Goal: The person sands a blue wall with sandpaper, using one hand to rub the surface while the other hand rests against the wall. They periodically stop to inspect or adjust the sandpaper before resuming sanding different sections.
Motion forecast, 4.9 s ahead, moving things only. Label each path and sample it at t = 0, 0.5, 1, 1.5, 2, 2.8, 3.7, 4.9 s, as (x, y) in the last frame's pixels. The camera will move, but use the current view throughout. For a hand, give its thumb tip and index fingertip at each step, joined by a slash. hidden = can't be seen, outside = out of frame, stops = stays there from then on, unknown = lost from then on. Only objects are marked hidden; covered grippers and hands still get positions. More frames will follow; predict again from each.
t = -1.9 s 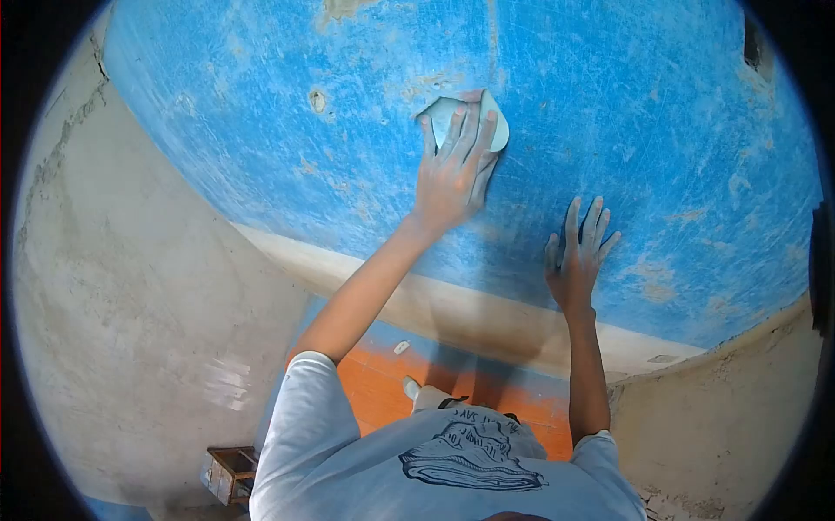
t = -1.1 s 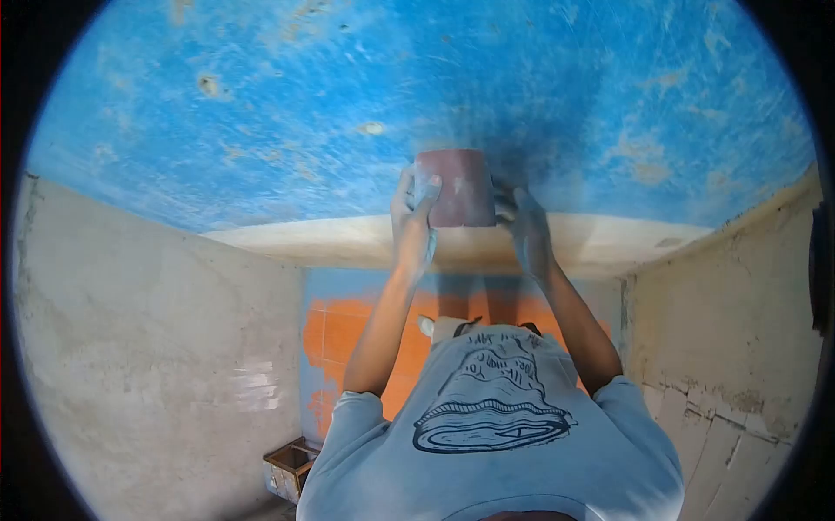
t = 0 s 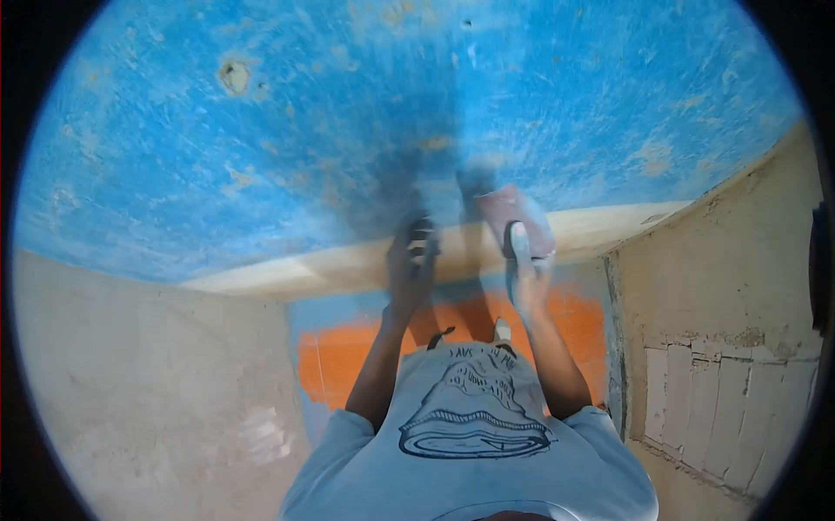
folded sheet of sandpaper: (517, 223) (551, 61) (479, 62) (540, 45) (540, 47) (480, 59) (515, 46) (528, 49)
left hand: (433, 233)/(428, 217) (358, 156)/(320, 121) (360, 156)/(323, 118) unknown
right hand: (514, 227)/(509, 205) (510, 92)/(480, 42) (465, 100)/(422, 54) (514, 88)/(489, 19) (497, 93)/(478, 30) (469, 111)/(447, 68) (490, 101)/(461, 49) (491, 99)/(470, 43)

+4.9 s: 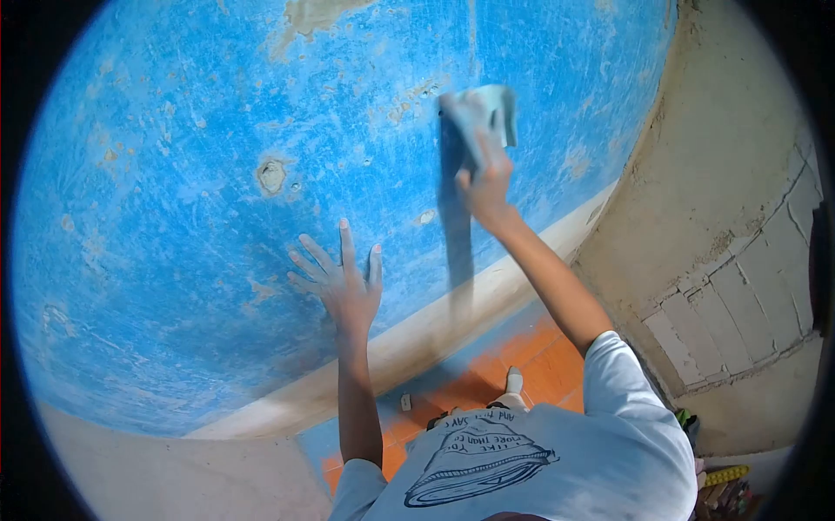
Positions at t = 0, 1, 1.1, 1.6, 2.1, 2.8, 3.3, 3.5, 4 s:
folded sheet of sandpaper: (480, 120) (445, 145) (473, 125) (477, 124) (469, 126) (445, 155) (453, 145) (457, 137) (466, 130)
right hand: (463, 165)/(444, 127) (450, 179)/(422, 145) (465, 164)/(449, 124) (466, 168)/(450, 124) (467, 164)/(438, 130) (455, 182)/(426, 159) (455, 182)/(428, 148) (460, 177)/(441, 141) (461, 171)/(445, 129)

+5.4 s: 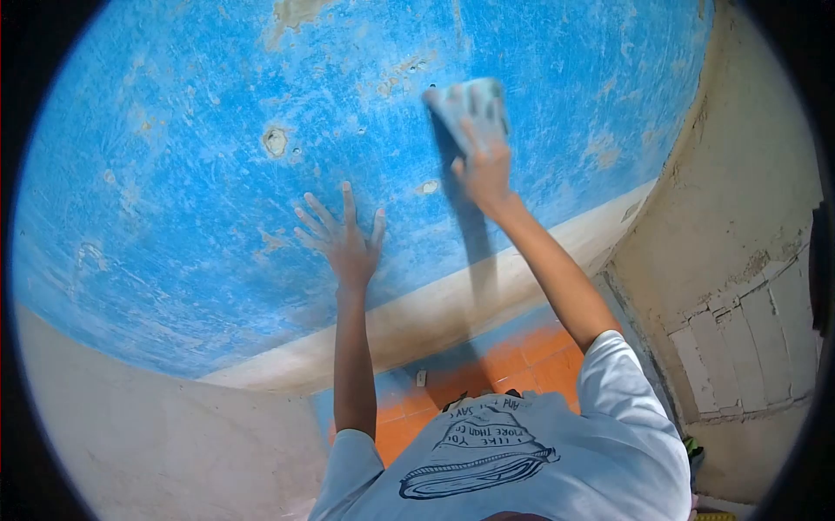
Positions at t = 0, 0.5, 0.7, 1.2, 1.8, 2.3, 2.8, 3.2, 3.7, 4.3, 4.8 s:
folded sheet of sandpaper: (470, 113) (450, 120) (477, 107) (478, 108) (432, 135) (439, 130) (437, 131) (450, 119) (442, 179) (452, 382) (470, 419)
right hand: (463, 151)/(428, 116) (453, 151)/(422, 116) (457, 146)/(447, 101) (459, 150)/(432, 115) (438, 165)/(414, 136) (448, 164)/(413, 132) (456, 157)/(420, 124) (446, 157)/(418, 126) (447, 214)/(429, 183) (476, 364)/(469, 363) (497, 418)/(489, 419)

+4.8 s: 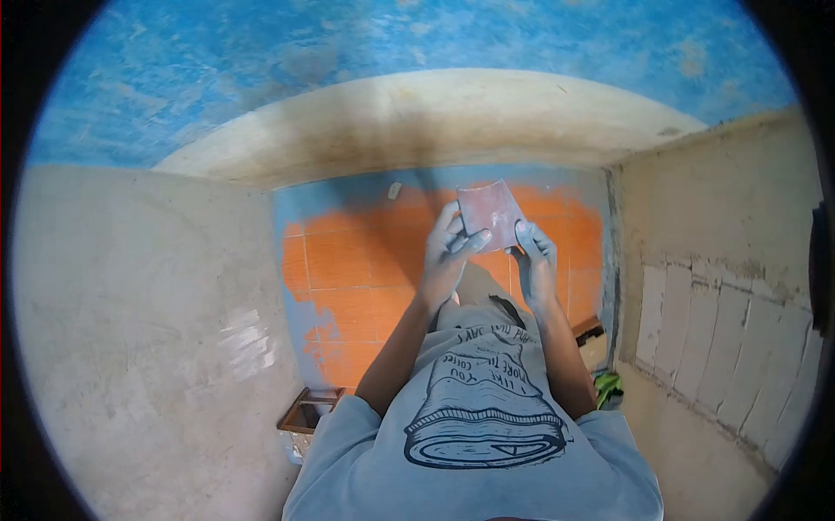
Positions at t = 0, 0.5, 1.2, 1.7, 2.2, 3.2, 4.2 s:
folded sheet of sandpaper: (491, 216) (551, 193) (652, 167) outside outside outside outside
left hand: (490, 237)/(476, 201) (540, 230)/(537, 185) (667, 168)/(661, 152) outside outside outside outside
right hand: (522, 226)/(509, 225) (571, 217)/(567, 213) (654, 188)/(651, 185) (634, 65)/(637, 56) (596, 15)/(629, 16) (666, 40)/(685, 35) (666, 52)/(676, 35)

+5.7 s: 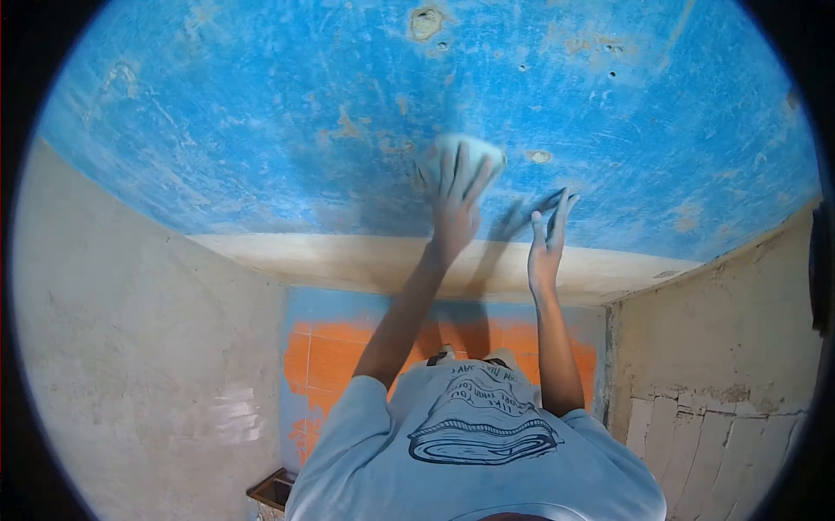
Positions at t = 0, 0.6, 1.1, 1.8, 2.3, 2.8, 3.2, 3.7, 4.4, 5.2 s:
folded sheet of sandpaper: (461, 164) (487, 178) (527, 173) (556, 159) (587, 176) (595, 178) (588, 146) (636, 199) (600, 297) (614, 282)
left hand: (476, 194)/(486, 160) (493, 202)/(511, 173) (538, 199)/(551, 166) (568, 181)/(580, 149) (602, 195)/(609, 168) (610, 194)/(610, 164) (607, 166)/(608, 135) (638, 208)/(628, 195) (577, 311)/(563, 302) (551, 303)/(543, 282)
right hand: (538, 211)/(569, 189) (558, 226)/(579, 201) (593, 212)/(619, 187) (606, 227)/(625, 195) (641, 233)/(663, 204) (654, 237)/(677, 210) (653, 232)/(673, 204) (631, 257)/(628, 236) (618, 308)/(613, 294) (619, 286)/(615, 275)

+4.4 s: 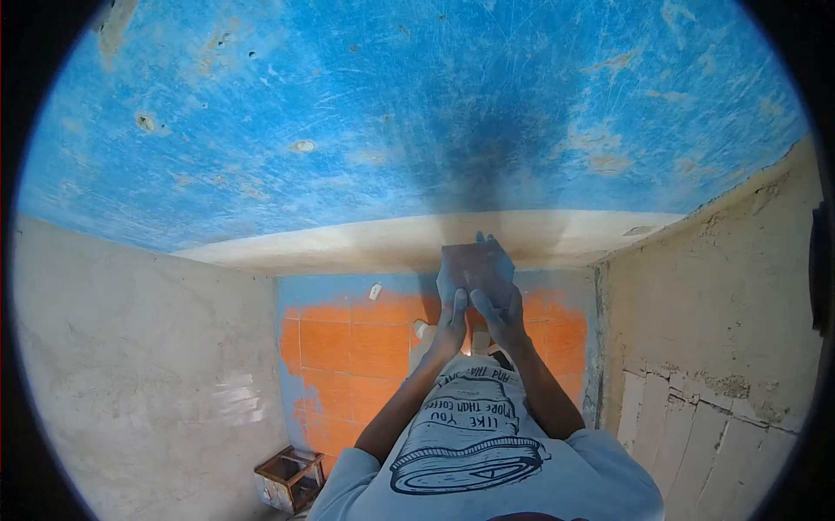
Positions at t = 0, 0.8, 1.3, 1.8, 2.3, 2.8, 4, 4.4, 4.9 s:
folded sheet of sandpaper: (475, 274) (483, 256) (368, 227) (344, 158) (310, 167) (314, 163) (388, 143) (295, 138) (266, 85)
left hand: (449, 292)/(449, 279) (403, 285)/(410, 260) (262, 222)/(251, 198) (274, 190)/(252, 162) (278, 188)/(258, 162) (277, 195)/(263, 167) (287, 198)/(276, 171) (286, 198)/(273, 171) (210, 170)/(186, 145)
right hand: (477, 292)/(477, 271) (487, 261)/(489, 246) (365, 242)/(370, 212) (340, 192)/(326, 165) (324, 190)/(299, 160) (326, 196)/(305, 168) (358, 170)/(355, 128) (319, 155)/(285, 121) (278, 116)/(231, 88)

